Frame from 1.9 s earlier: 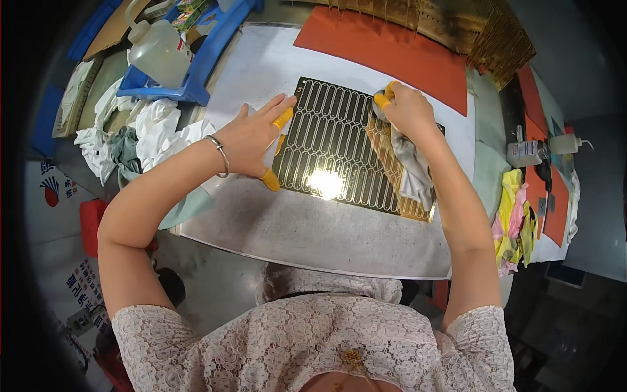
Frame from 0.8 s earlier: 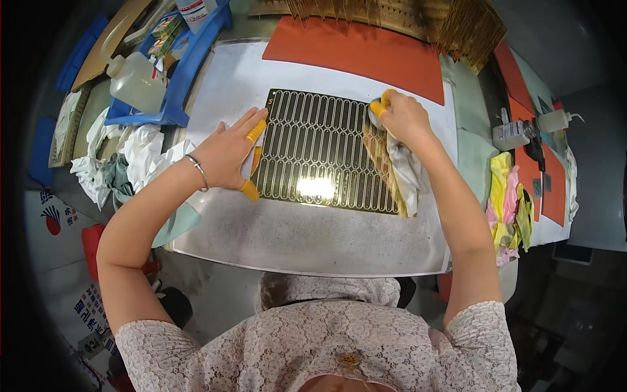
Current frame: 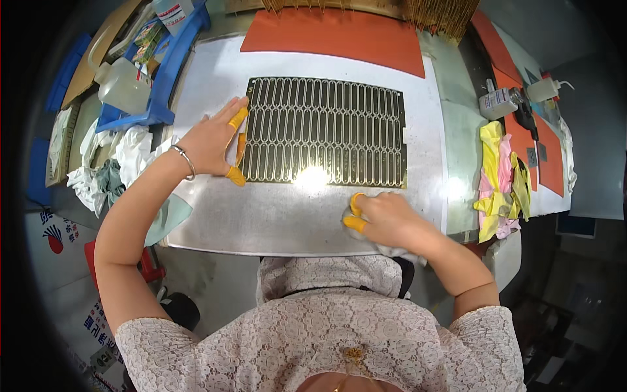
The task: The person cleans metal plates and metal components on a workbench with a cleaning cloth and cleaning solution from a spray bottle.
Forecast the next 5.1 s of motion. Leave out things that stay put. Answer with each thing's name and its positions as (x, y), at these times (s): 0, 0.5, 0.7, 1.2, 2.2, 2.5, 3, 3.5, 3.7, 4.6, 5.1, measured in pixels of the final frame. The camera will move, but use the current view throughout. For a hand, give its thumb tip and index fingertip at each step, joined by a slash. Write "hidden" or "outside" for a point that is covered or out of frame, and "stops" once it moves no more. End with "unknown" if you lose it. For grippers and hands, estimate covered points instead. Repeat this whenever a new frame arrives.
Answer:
grey cloth: (382, 240) (402, 151) (404, 187) (425, 185) (433, 201) (469, 182) (476, 177) stops
white cloth: (140, 152) (140, 152) (140, 152) (140, 152) (140, 152) (140, 152) (117, 165) (398, 103) (392, 114) (289, 85) (380, 136)
left hand: (232, 171)/(243, 108) (232, 175)/(244, 107) (230, 176)/(243, 105) (229, 173)/(237, 113) (238, 178)/(236, 105) (186, 175)/(148, 158) (116, 174)/(103, 161) (242, 182)/(237, 103) (242, 181)/(248, 107) (245, 177)/(248, 109) (240, 178)/(245, 111)
right hand: (353, 209)/(366, 203) (375, 98)/(383, 98) (365, 137)/(382, 139) (395, 131)/(411, 131) (422, 171)/(431, 167) (483, 159)/(485, 143) (302, 162)/(294, 96) (407, 104)/(411, 81) (402, 117)/(406, 95) (294, 108)/(291, 92) (382, 149)/(385, 125)

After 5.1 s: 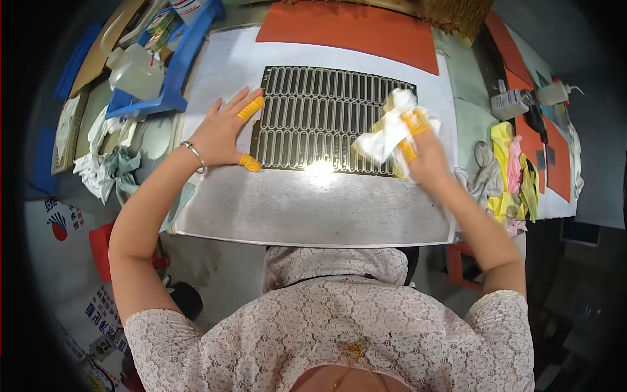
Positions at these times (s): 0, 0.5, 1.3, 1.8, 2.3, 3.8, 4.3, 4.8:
slotted brass plate: (335, 119) (335, 119) (339, 119) (396, 115) outside hidden hidden hidden
slotted brass plate: hidden hidden hidden hidden hidden outside (298, 96) (175, 124)
white cloth: (394, 129) (417, 169) (328, 215) (373, 226) (402, 199) (402, 197) (400, 199) (402, 180)
left hand: (252, 166)/(260, 100) (255, 165)/(262, 100) (321, 57)/(311, 57) (330, 73)/(318, 71) outside outside (250, 47)/(234, 48) (134, 126)/(129, 125)
right hand: (395, 143)/(399, 119) (420, 184)/(423, 156) (319, 207)/(310, 191) (365, 217)/(353, 200) (392, 190)/(385, 171) (387, 194)/(380, 173) (394, 187)/(389, 169) (407, 171)/(413, 149)

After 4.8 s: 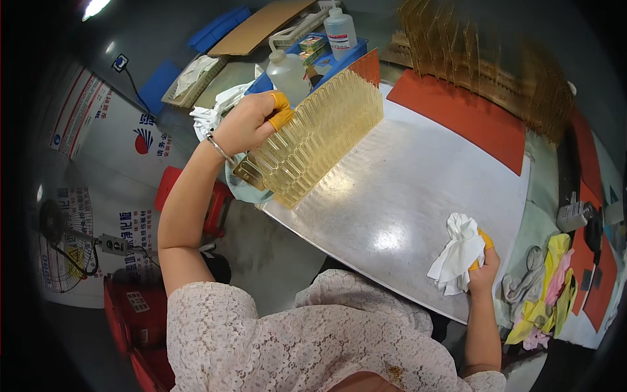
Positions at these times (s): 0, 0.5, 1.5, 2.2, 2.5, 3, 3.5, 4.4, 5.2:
slotted brass plate: (313, 132) (312, 133) (315, 132) (315, 132) (312, 135) (318, 132) (317, 131) (313, 133) (326, 138)
white cloth: (458, 253) (458, 253) (460, 253) (459, 253) (460, 252) (466, 249) (470, 247) hidden (470, 246)
left hand: (284, 117)/(279, 113) (285, 115)/(279, 121) (284, 120)/(284, 116) (287, 115)/(288, 112) (286, 116)/(287, 111) (287, 106)/(290, 101) (286, 103)/(290, 95) (285, 101)/(286, 100) (313, 114)/(317, 109)
right hand: (465, 249)/(477, 232) (470, 251)/(475, 235) (466, 251)/(472, 235) (468, 250)/(475, 233) (471, 248)/(477, 231) (479, 245)/(484, 228) (481, 240)/(485, 228) unknown

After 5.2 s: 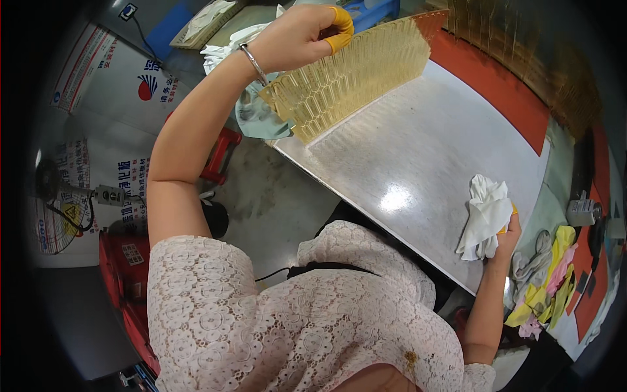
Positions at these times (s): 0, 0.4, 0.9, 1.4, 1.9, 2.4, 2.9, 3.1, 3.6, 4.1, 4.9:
slotted brass plate: (353, 76) (450, 134) (449, 158) stops
white cloth: (485, 216) (475, 258) (431, 210) (393, 39) (394, 48) (377, 50) stops
stained yellow cloth: (560, 294) (560, 294) (560, 294) (560, 294) (560, 294) (559, 312) (513, 250) (461, 183) (451, 152) (436, 180) (360, 37)
left hand: (351, 41)/(355, 38) (460, 74)/(457, 74) (412, 230)/(458, 188) (378, 54)/(405, 41) (394, 60)/(390, 34) (461, 125)/(458, 118) (461, 102)/(453, 113) (460, 102)/(454, 111) (455, 186)/(461, 181) (449, 155)/(453, 122) (339, 23)/(315, 7)
right hand: (495, 215)/(501, 201) (480, 252)/(494, 232) (446, 202)/(440, 189) (454, 219)/(460, 200) (571, 277)/(581, 275) (577, 296)/(580, 289) (532, 248)/(536, 235) (459, 165)/(460, 155) (471, 128)/(468, 124) (459, 140)/(457, 139) outside

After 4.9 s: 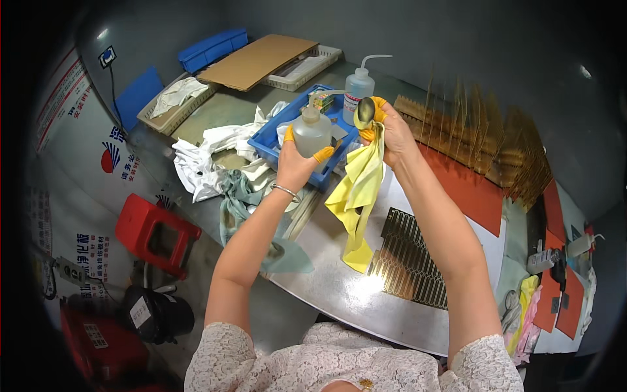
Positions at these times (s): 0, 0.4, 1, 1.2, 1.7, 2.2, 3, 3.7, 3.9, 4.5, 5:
stained yellow cloth: (359, 181) (361, 171) (401, 181) (459, 257) (435, 288) (447, 284) (455, 283) (451, 281) (452, 280) (452, 296) (457, 315)
left hand: (327, 150)/(300, 125) (320, 149)/(299, 131) (308, 143)/(283, 120) (391, 204)/(401, 187) (453, 224)/(439, 232) (414, 226)/(404, 231) (421, 215)/(393, 225) (408, 215)/(396, 220) (407, 215)/(395, 220) (432, 221)/(415, 221) (461, 239)/(428, 249)
right hand: (369, 102)/(363, 103) (354, 98)/(348, 94) (407, 129)/(397, 128) (512, 223)/(502, 212) (418, 261)/(421, 250) (408, 251)/(405, 244) (402, 257)/(406, 252) (398, 245)/(402, 241) (396, 252)/(400, 248) (405, 300)/(407, 293) (403, 329)/(403, 323)

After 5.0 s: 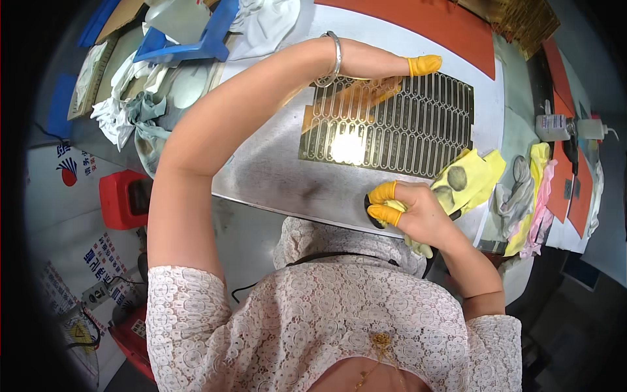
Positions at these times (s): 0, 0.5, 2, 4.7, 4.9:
stained yellow cloth: (451, 191) (464, 196) (475, 147) (447, 242) (448, 240)
left hand: (436, 67)/(391, 90) (450, 80)/(422, 89) (418, 52)/(382, 73) (517, 127)/(480, 120) (519, 135)/(489, 130)
right hand: (375, 212)/(374, 201) (389, 220)/(388, 208) (383, 123)/(388, 120) (400, 221)/(399, 207) (401, 219)/(399, 206)

